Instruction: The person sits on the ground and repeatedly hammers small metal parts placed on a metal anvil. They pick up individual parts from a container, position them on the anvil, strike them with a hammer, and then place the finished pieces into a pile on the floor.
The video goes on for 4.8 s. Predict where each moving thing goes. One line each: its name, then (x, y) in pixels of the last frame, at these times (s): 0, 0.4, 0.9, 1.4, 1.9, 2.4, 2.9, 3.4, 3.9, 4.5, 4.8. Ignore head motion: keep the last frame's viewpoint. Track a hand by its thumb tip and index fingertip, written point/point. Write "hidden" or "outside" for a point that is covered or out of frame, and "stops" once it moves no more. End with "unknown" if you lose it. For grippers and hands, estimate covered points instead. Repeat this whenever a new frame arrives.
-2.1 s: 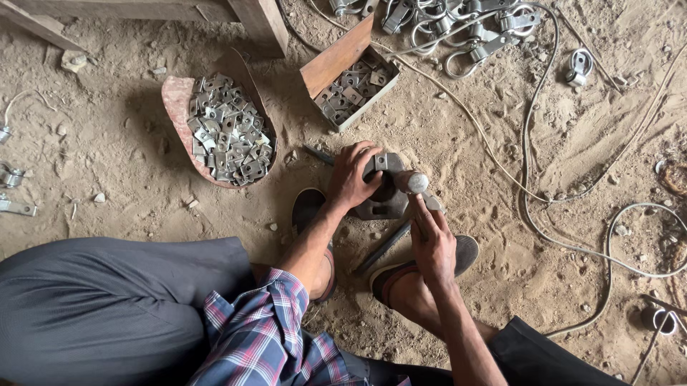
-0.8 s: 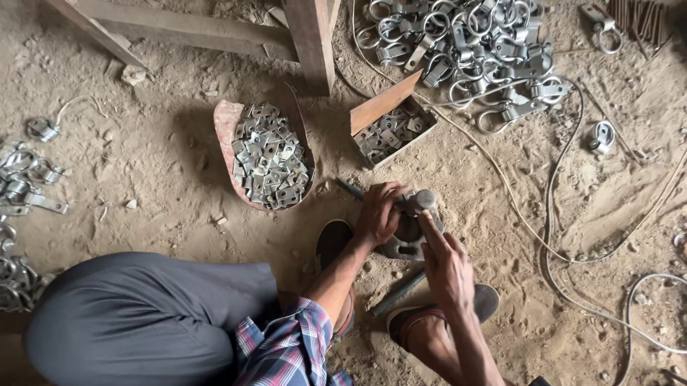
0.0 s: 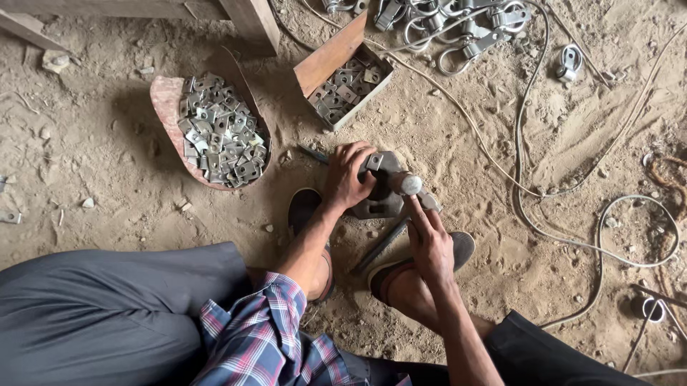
ball-peen hammer with wooden handle: (409, 192) (406, 189) (404, 163) (391, 164) (409, 191) (419, 192) (406, 180) (411, 184) (410, 184) (407, 182) (407, 177)
small metal plate with hole: (375, 162) (371, 162) (371, 162) (371, 162) (393, 162) (385, 160) (384, 155) (383, 151) (378, 149) stops
left hand: (369, 174)/(372, 150) (367, 169)/(365, 143) (354, 168)/(355, 138) (350, 172)/(351, 142) (388, 168)/(388, 147) (386, 170)/(383, 151) (369, 157)/(367, 140) (374, 164)/(382, 134) (373, 161)/(377, 129) (368, 164)/(365, 122) (358, 161)/(357, 122)
right hand: (408, 225)/(412, 195) (406, 221)/(409, 191) (398, 195)/(401, 167) (397, 204)/(396, 173) (420, 227)/(418, 197) (426, 228)/(427, 197) (424, 232)/(417, 197) (412, 219)/(416, 189) (409, 217)/(415, 189) (406, 215)/(410, 186) (409, 211)/(411, 179)

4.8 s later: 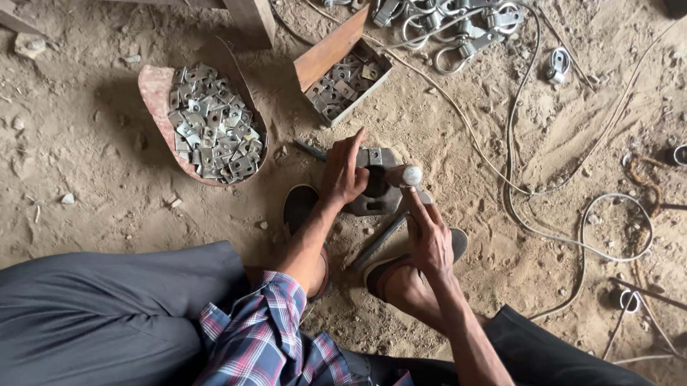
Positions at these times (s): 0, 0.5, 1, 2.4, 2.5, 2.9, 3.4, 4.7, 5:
ball-peen hammer with wooden handle: (408, 183) (385, 154) (396, 159) (400, 198) (398, 198) (406, 191) (406, 193) (410, 186) (397, 183)
small metal plate with hole: hidden hidden hidden hidden hidden (230, 124) (229, 129) (384, 157) (368, 153)
left hand: (359, 165)/(359, 126) (352, 160)/(349, 120) (356, 160)/(355, 124) (233, 127)/(225, 127) (232, 126)/(222, 125) (240, 122)/(231, 122) (233, 120)/(229, 118) (377, 168)/(377, 144) (359, 163)/(364, 138)
right hand: (409, 216)/(413, 185) (392, 187)/(395, 159) (402, 195)/(400, 166) (399, 230)/(405, 202) (398, 230)/(404, 201) (408, 226)/(413, 196) (412, 228)/(413, 198) (418, 222)/(420, 192) (407, 225)/(400, 192)

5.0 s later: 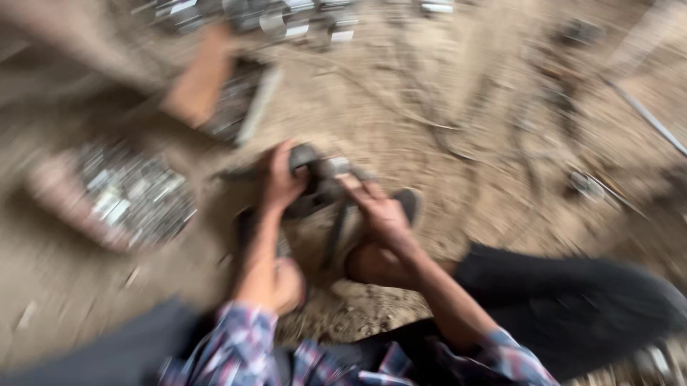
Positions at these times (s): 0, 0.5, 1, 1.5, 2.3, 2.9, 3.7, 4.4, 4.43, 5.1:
ball-peen hammer with wooden handle: (339, 173) (335, 126) (301, 156) (315, 147) (350, 175) (348, 177) (339, 156) (305, 148) (306, 145) (352, 172)
left hand: (299, 168)/(292, 143) (279, 168)/(265, 140) (276, 169)/(260, 140) (277, 169)/(257, 141) (307, 162)/(305, 139) (311, 162)/(295, 145) (270, 156)/(262, 138) (280, 162)/(268, 136) (281, 161)/(272, 136) (306, 163)/(297, 148)
right hand: (366, 208)/(345, 180) (346, 165)/(340, 141) (326, 178)/(303, 152) (337, 175)/(315, 151) (364, 204)/(352, 182) (364, 204)/(353, 179) (356, 184)/(345, 161) (329, 177)/(309, 150) (331, 178)/(312, 151) (366, 202)/(357, 177)

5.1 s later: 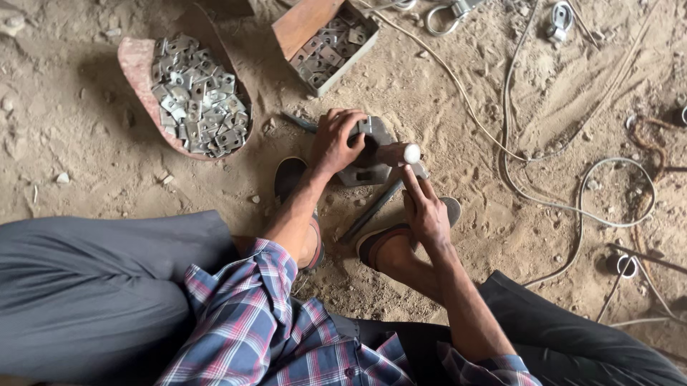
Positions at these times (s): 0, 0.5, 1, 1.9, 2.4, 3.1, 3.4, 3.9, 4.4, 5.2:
ball-peen hammer with wooden handle: (405, 160) (409, 150) (399, 106) (386, 159) (382, 164) (375, 158) (410, 107) (377, 127) (386, 148) (406, 134)
left hand: (364, 133)/(363, 115) (341, 118)/(345, 96) (332, 121)/(336, 94) (332, 118)/(336, 98) (356, 125)/(364, 108) (340, 116)/(342, 109) (327, 128)/(334, 108) (336, 129)/(342, 107) (346, 134)/(364, 125) (336, 130)/(340, 99)
right hand: (404, 194)/(407, 167) (407, 186)/(412, 158) (395, 144)/(399, 117) (392, 203)/(390, 164) (406, 198)/(391, 169) (393, 209)/(387, 169) (401, 155)/(415, 121) (384, 168)/(382, 131) (389, 187)/(392, 151) (403, 177)/(414, 146)

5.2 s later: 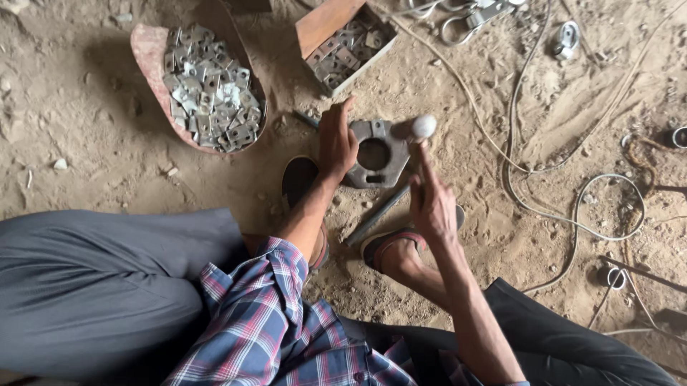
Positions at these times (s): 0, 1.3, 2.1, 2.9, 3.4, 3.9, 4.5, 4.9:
ball-peen hammer with wooden handle: (419, 135) (404, 168) (401, 171) (404, 172) (402, 172) (399, 171) (412, 127) (386, 126)
left hand: (347, 128)/(353, 96) (366, 126)/(371, 108) (375, 133)/(377, 116) (377, 136)/(372, 120) (376, 136)/(371, 112) (375, 141)/(374, 115) (346, 126)/(353, 103) (346, 126)/(355, 105)
right hand: (414, 178)/(426, 147) (406, 204)/(409, 171) (406, 205)/(408, 174) (407, 208)/(411, 177) (405, 208)/(410, 176) (403, 206)/(408, 175) (404, 169)/(419, 136) (388, 167)/(394, 131)

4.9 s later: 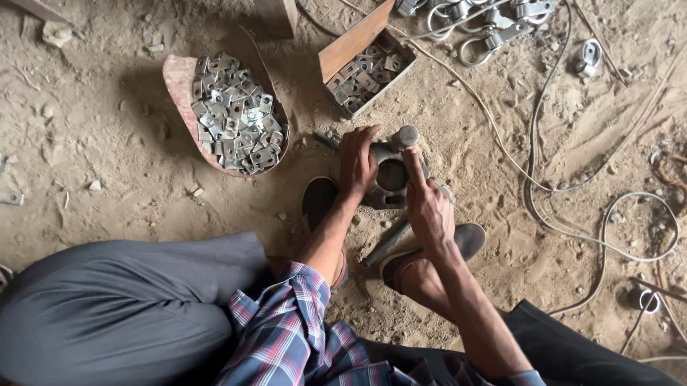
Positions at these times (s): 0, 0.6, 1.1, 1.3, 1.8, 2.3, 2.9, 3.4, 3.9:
ball-peen hammer with wooden handle: (407, 146) (415, 170) (396, 188) (393, 190) (392, 189) (392, 188) (394, 188) (395, 195) (390, 195)
small metal plate with hole: (394, 150) (395, 150) (376, 146) (355, 110) hidden hidden hidden hidden hidden
left hand: (367, 147)/(376, 126) (375, 151)/(391, 138) (385, 141)/(384, 138) (364, 97)/(362, 105) (371, 96)/(347, 70) (386, 92)/(358, 66) (390, 91)/(378, 64) (386, 89)/(386, 57) (235, 109)/(202, 105)
right hand: (410, 185)/(415, 150) (418, 211)/(423, 175) (401, 223)/(404, 191) (400, 223)/(402, 192) (402, 225)/(402, 192) (403, 221)/(402, 190) (403, 223)/(404, 191) (400, 231)/(402, 198) (399, 230)/(399, 199)

